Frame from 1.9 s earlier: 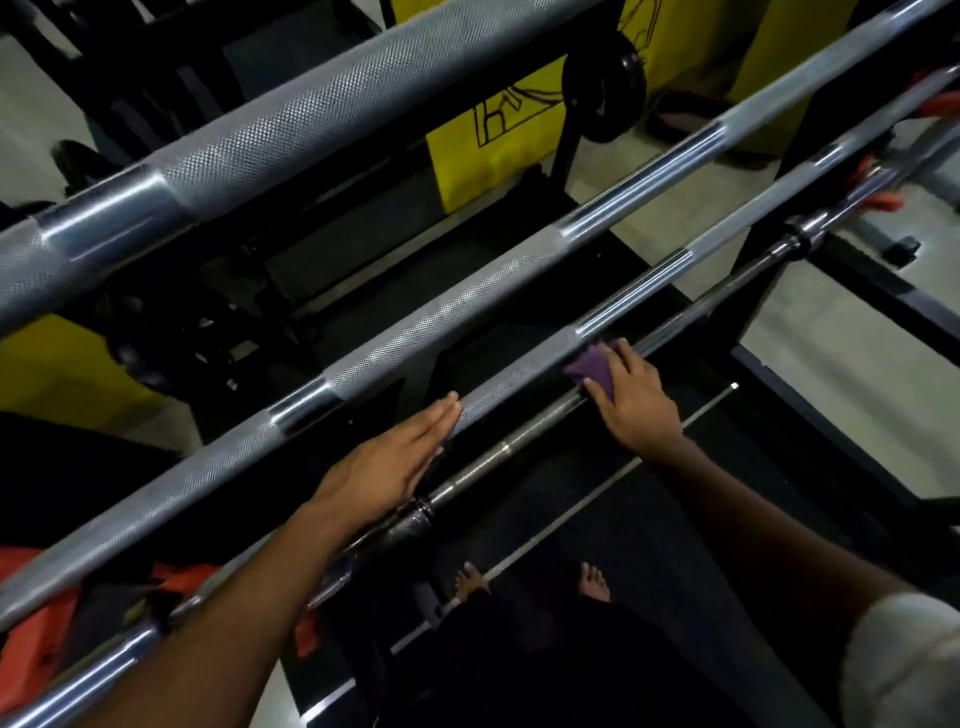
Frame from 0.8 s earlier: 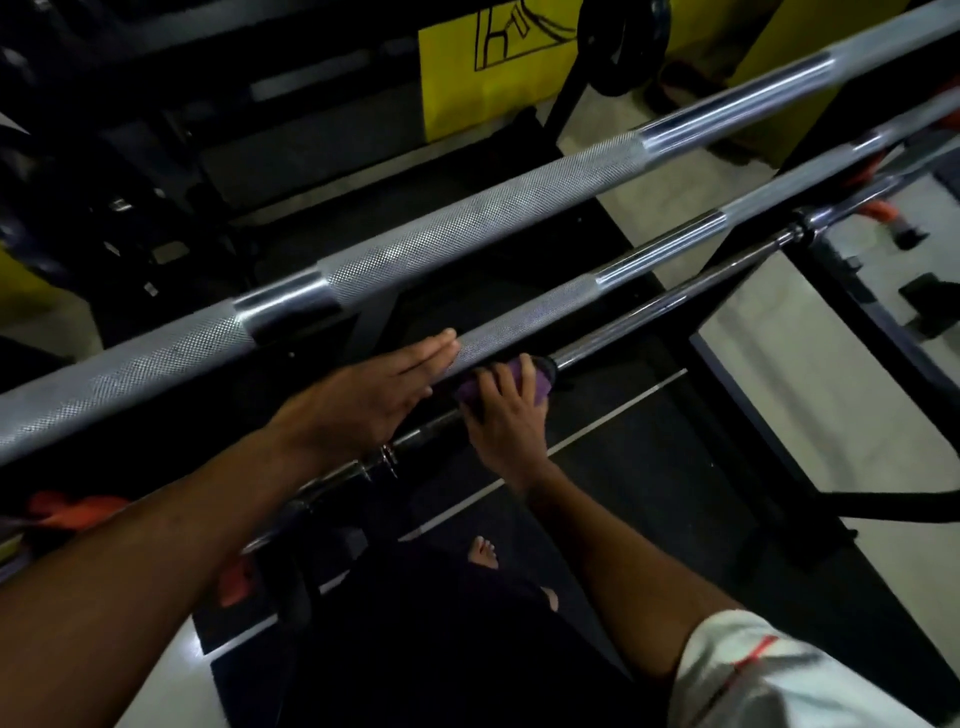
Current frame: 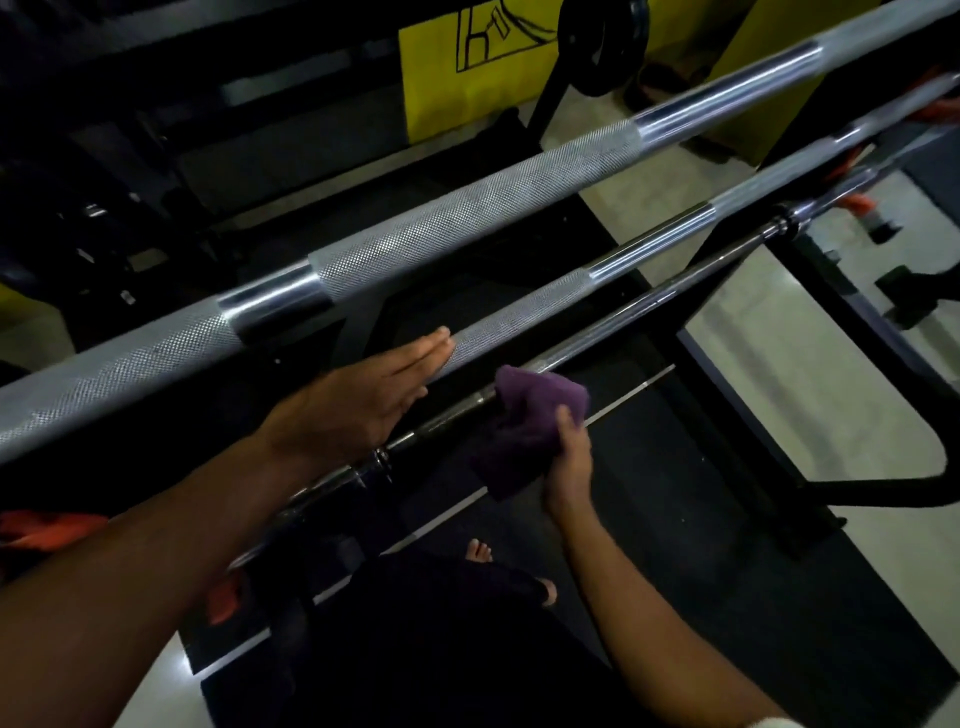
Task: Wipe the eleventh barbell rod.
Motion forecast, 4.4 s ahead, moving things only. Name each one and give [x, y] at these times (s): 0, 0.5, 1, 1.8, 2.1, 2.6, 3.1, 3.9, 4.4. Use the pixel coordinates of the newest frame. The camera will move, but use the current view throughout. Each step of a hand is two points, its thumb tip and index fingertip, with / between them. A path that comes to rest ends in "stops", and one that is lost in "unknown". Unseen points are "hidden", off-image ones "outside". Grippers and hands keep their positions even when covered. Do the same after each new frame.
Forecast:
purple towel: [530, 423] [593, 346] [525, 375] [546, 355] [521, 397] [448, 444] [427, 447] [440, 445] [434, 475]
right hand: [552, 405]/[540, 388] [631, 346]/[597, 335] [560, 354]/[526, 351] [556, 327]/[566, 343] [509, 383]/[522, 372] [381, 450]/[400, 422] [422, 422]/[439, 406] [469, 413]/[431, 419] [465, 439]/[453, 434]

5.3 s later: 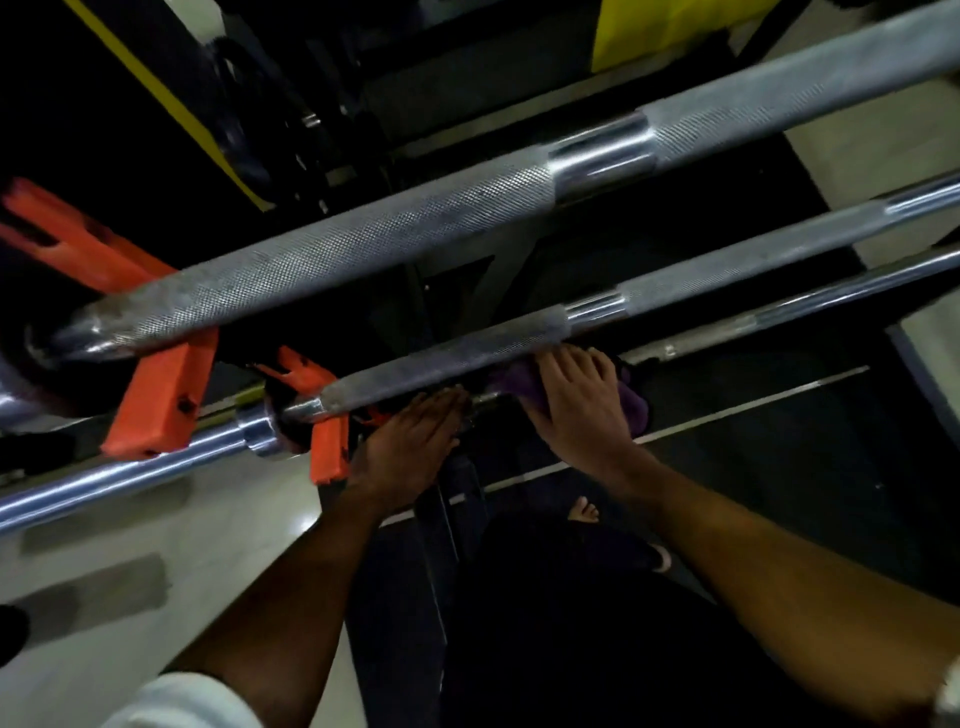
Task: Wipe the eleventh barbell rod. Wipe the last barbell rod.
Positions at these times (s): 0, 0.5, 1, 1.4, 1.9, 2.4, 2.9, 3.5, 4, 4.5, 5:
purple towel: [578, 393] [617, 378] [595, 367] [605, 467] [564, 429] [580, 454] [574, 427] [671, 646] outside outside outside
left hand: [451, 432]/[453, 394] [449, 432]/[455, 389] [451, 431]/[457, 389] [454, 434]/[458, 390] [455, 435]/[457, 391] [450, 435]/[455, 392] [452, 462]/[462, 397] [701, 704]/[628, 644] outside outside outside
right hand: [523, 391]/[537, 359] [519, 373]/[532, 349] [523, 370]/[529, 347] [608, 431]/[588, 433] [583, 379]/[551, 375] [605, 396]/[568, 416] [557, 413]/[561, 380] [660, 635]/[657, 592] outside outside outside

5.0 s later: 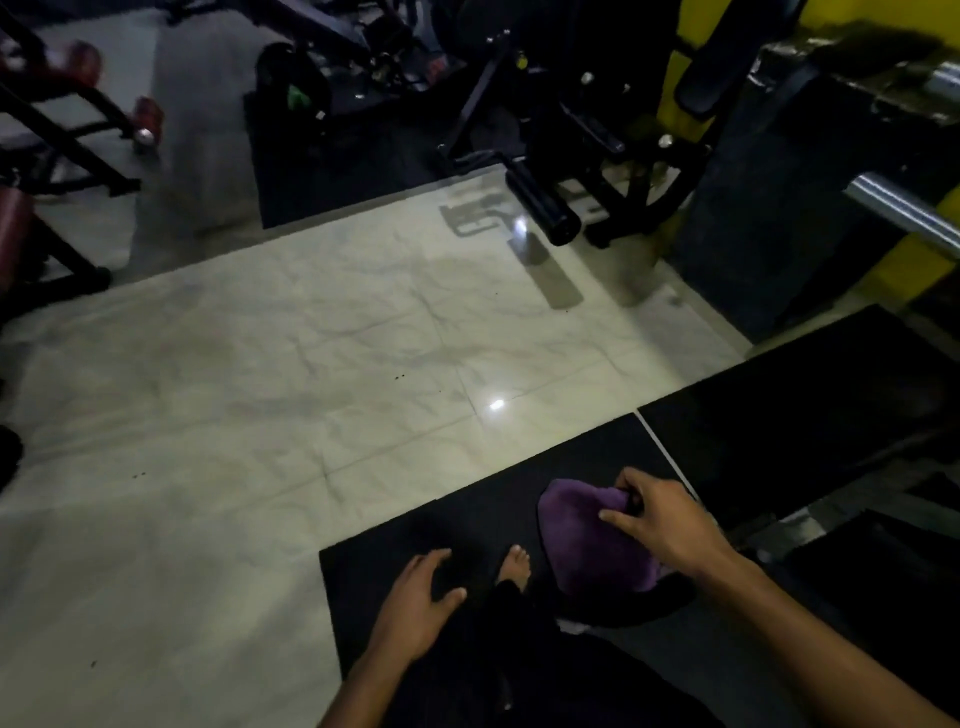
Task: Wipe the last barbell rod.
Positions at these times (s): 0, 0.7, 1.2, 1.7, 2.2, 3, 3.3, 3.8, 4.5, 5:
purple towel: [594, 543] [665, 362] [800, 312] [951, 419] outside outside outside outside outside outside
left hand: [469, 580]/[458, 539] [671, 355]/[687, 340] [811, 314]/[827, 317] outside outside outside outside outside outside unknown
right hand: [603, 511]/[622, 499] [687, 336]/[698, 331] [851, 339]/[814, 349] outside outside outside outside outside outside unknown

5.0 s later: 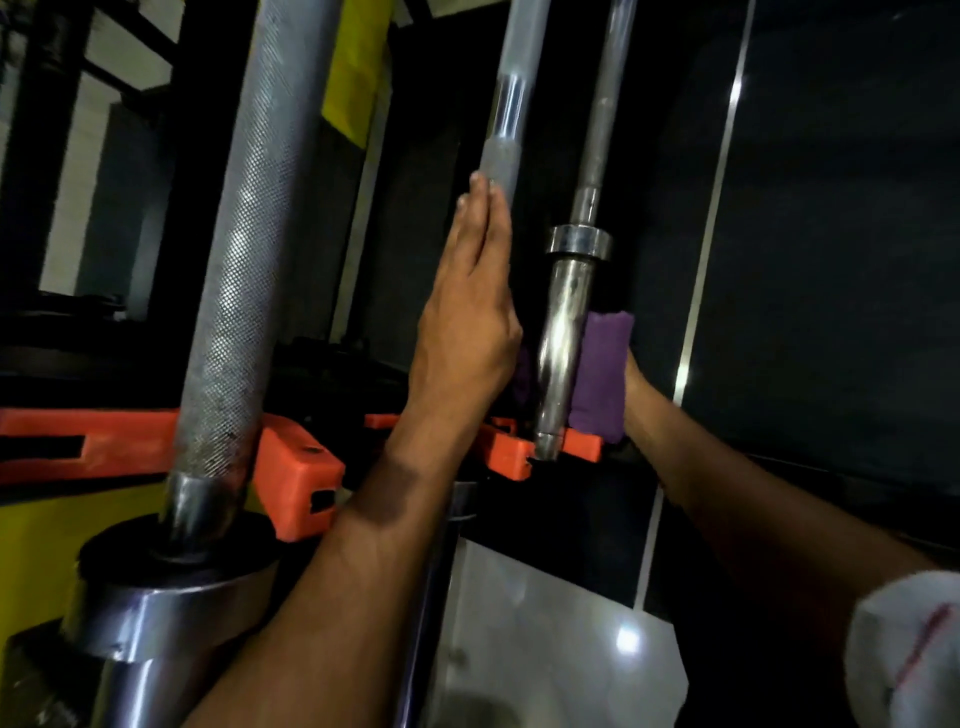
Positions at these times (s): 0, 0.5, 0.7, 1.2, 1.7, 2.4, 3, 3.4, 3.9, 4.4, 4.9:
purple towel: [601, 366] [600, 377] [584, 361] [630, 337] [612, 262] [613, 233] [622, 174] [637, 228] [810, 340] [949, 603] outside

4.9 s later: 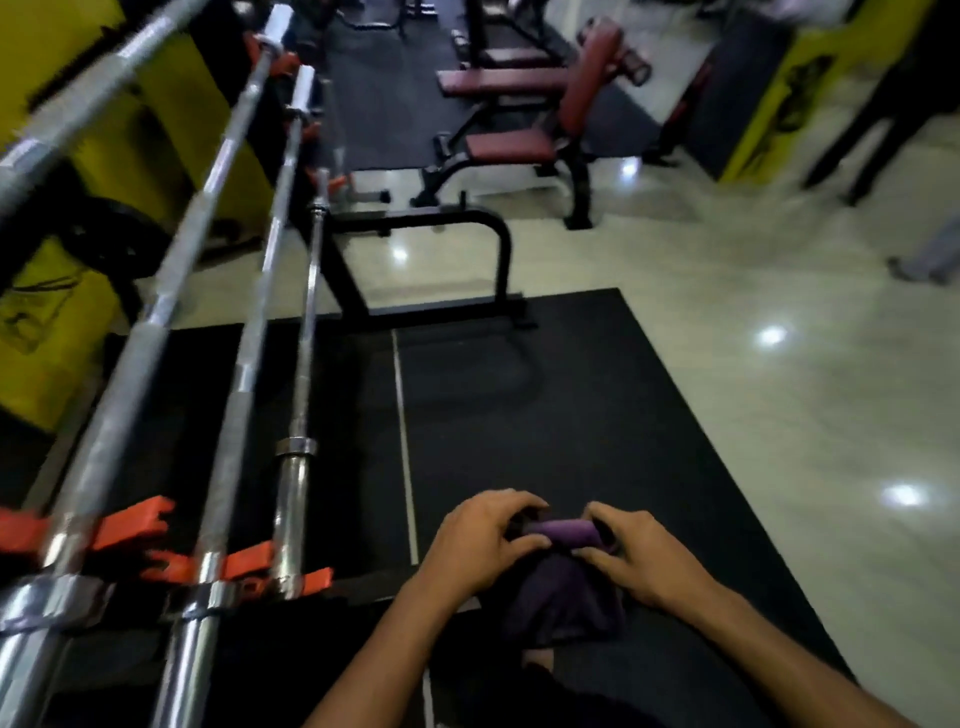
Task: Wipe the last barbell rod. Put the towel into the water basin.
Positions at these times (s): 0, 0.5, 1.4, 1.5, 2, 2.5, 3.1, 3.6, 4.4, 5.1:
purple towel: [561, 579] [832, 647] outside [957, 436] [944, 317] [924, 217] [882, 126] [867, 78] [841, 1] outside
left hand: [545, 537]/[543, 501] [671, 592]/[665, 555] [820, 429]/[803, 417] [830, 407]/[815, 397] [844, 301]/[832, 296] [840, 207]/[829, 204] [833, 127]/[825, 125] [851, 84]/[837, 81] outside outside
right hand: [576, 553]/[588, 543] [844, 627]/[876, 647] outside outside [952, 314]/outside [924, 208]/[932, 210] [885, 116]/[892, 118] [865, 71]/[870, 66] outside outside

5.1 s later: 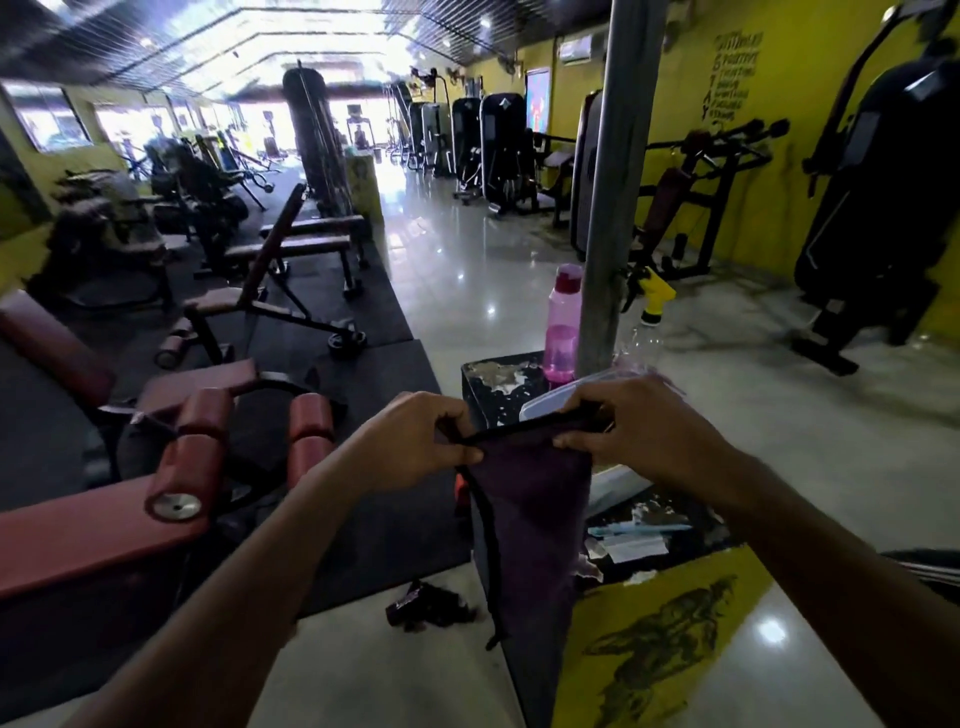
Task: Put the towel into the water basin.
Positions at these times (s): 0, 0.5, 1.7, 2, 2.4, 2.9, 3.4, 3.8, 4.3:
purple towel: [528, 533] [528, 383] [584, 324] [596, 397] [594, 415] [613, 368] [601, 386] [578, 431] [577, 467]
left hand: [480, 454]/[466, 444] [514, 331]/[510, 305] [519, 298]/[549, 265] [534, 361]/[585, 285] [614, 350]/[636, 332] [582, 311]/[616, 302] [566, 379]/[575, 375] [545, 403]/[551, 401] [564, 460]/[594, 422]
right hand: [560, 437]/[559, 416] [587, 258]/[586, 249] [647, 298]/[640, 298] [619, 317]/[602, 324] [623, 350]/[620, 347] [663, 384]/[659, 365] [634, 410]/[620, 382] [593, 455]/[590, 446] [588, 449]/[584, 420]

